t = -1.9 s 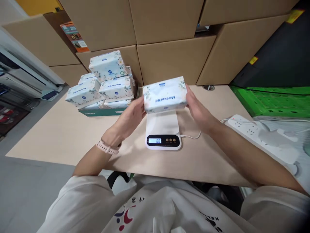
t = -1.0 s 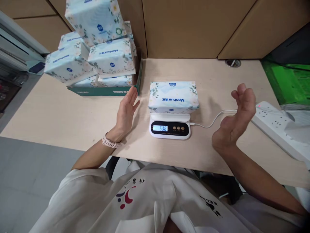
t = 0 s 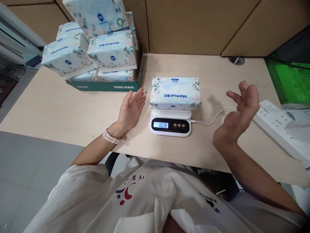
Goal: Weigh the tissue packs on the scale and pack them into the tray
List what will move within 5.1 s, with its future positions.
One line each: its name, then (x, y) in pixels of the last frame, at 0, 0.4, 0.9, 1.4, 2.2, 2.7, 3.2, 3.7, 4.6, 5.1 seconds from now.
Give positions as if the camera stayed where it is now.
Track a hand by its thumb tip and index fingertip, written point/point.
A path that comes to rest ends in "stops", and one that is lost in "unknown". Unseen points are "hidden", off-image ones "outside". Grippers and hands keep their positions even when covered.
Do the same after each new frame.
blue floral tissue pack: (175, 93) (175, 93) (175, 93) (175, 93) (175, 93) (175, 93) (175, 93) (175, 93) (139, 40) (94, 24)
left hand: (132, 88)/(145, 86) (132, 87)/(146, 87) (132, 87)/(146, 87) (132, 88)/(146, 87) (131, 88)/(145, 87) (131, 87)/(147, 88) (132, 88)/(146, 87) (134, 89)/(148, 87) (99, 64)/(98, 29) (56, 7)/outside
right hand: (234, 119)/(250, 86) (235, 118)/(252, 87) (232, 119)/(249, 87) (232, 122)/(249, 88) (231, 118)/(245, 86) (232, 117)/(245, 87) (232, 116)/(244, 87) (208, 109)/(210, 86) (161, 73)/(165, 32) (105, 12)/outside

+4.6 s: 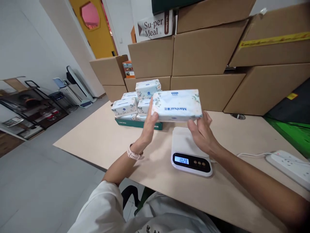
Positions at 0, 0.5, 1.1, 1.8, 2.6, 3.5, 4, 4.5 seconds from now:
blue floral tissue pack: (176, 106) (149, 95) stops
blue floral tissue pack: (124, 107) (124, 107) (124, 107) (118, 106) (191, 133) (194, 133) stops
left hand: (159, 114)/(155, 99) (139, 91)/(139, 87) (116, 99)/(108, 99) (106, 107)/(112, 105) (179, 135)/(181, 123) (160, 123)/(169, 125) (159, 125)/(166, 129) (160, 126)/(166, 129)
right hand: (187, 120)/(188, 102) (157, 93)/(159, 87) (157, 100)/(158, 91) (116, 116)/(127, 106) (205, 148)/(211, 129) (242, 151)/(236, 132) (240, 151)/(232, 133) (238, 151)/(229, 134)

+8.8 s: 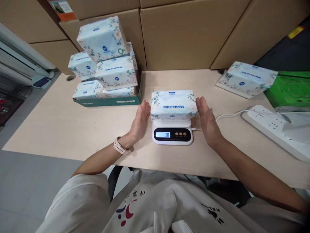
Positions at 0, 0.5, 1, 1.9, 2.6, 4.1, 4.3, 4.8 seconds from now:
blue floral tissue pack: (173, 104) (173, 104) (173, 104) (173, 104) (173, 104) (185, 90) (201, 74) (202, 74)
left hand: (139, 101)/(147, 97) (138, 102)/(148, 100) (138, 102)/(147, 104) (141, 104)/(147, 105) (146, 107)/(148, 106) (175, 88)/(170, 74) (207, 67)/(188, 50) (191, 86)/(192, 63)
right hand: (209, 107)/(199, 95) (211, 108)/(200, 98) (217, 108)/(201, 97) (218, 107)/(198, 99) (216, 108)/(195, 102) (200, 94)/(200, 76) (204, 72)/(212, 59) (234, 83)/(242, 64)

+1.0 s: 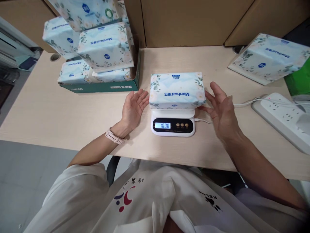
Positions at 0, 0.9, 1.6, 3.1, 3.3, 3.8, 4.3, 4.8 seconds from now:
blue floral tissue pack: (177, 90) (177, 90) (177, 90) (193, 72) (214, 51) (213, 52) (236, 48) (234, 48)
blue floral tissue pack: (269, 59) (269, 59) (269, 59) (269, 59) (269, 59) (260, 60) (278, 52) (285, 53)
left hand: (134, 88)/(145, 91) (138, 90)/(145, 92) (143, 95)/(146, 92) (180, 69)/(174, 50) (225, 39)/(201, 13) (198, 68)/(202, 37) (222, 61)/(230, 30) (40, 21)/(60, 27)
right hand: (230, 95)/(209, 82) (230, 94)/(205, 85) (228, 96)/(201, 88) (211, 77)/(213, 53) (219, 47)/(231, 28) (250, 65)/(266, 38) (257, 58)/(281, 28) (129, 4)/(128, 36)

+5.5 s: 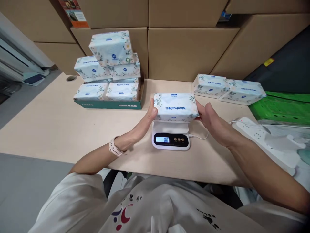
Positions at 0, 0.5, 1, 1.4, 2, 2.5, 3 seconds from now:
left hand: (156, 105)/(160, 97) (138, 107)/(143, 107) (137, 109)/(144, 109) stops
right hand: (207, 101)/(180, 101) (217, 118)/(214, 102) (222, 118)/(215, 104) (222, 118)/(212, 106) stops

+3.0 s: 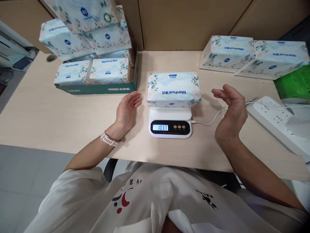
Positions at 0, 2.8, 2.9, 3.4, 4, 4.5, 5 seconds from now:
blue floral tissue pack: (82, 11) (82, 11) (83, 2) (173, 78) (176, 93) stops
left hand: (130, 93)/(137, 93) outside outside (134, 73)/(145, 52) (134, 89)/(140, 80) (130, 92)/(141, 92) (132, 94)/(143, 94)

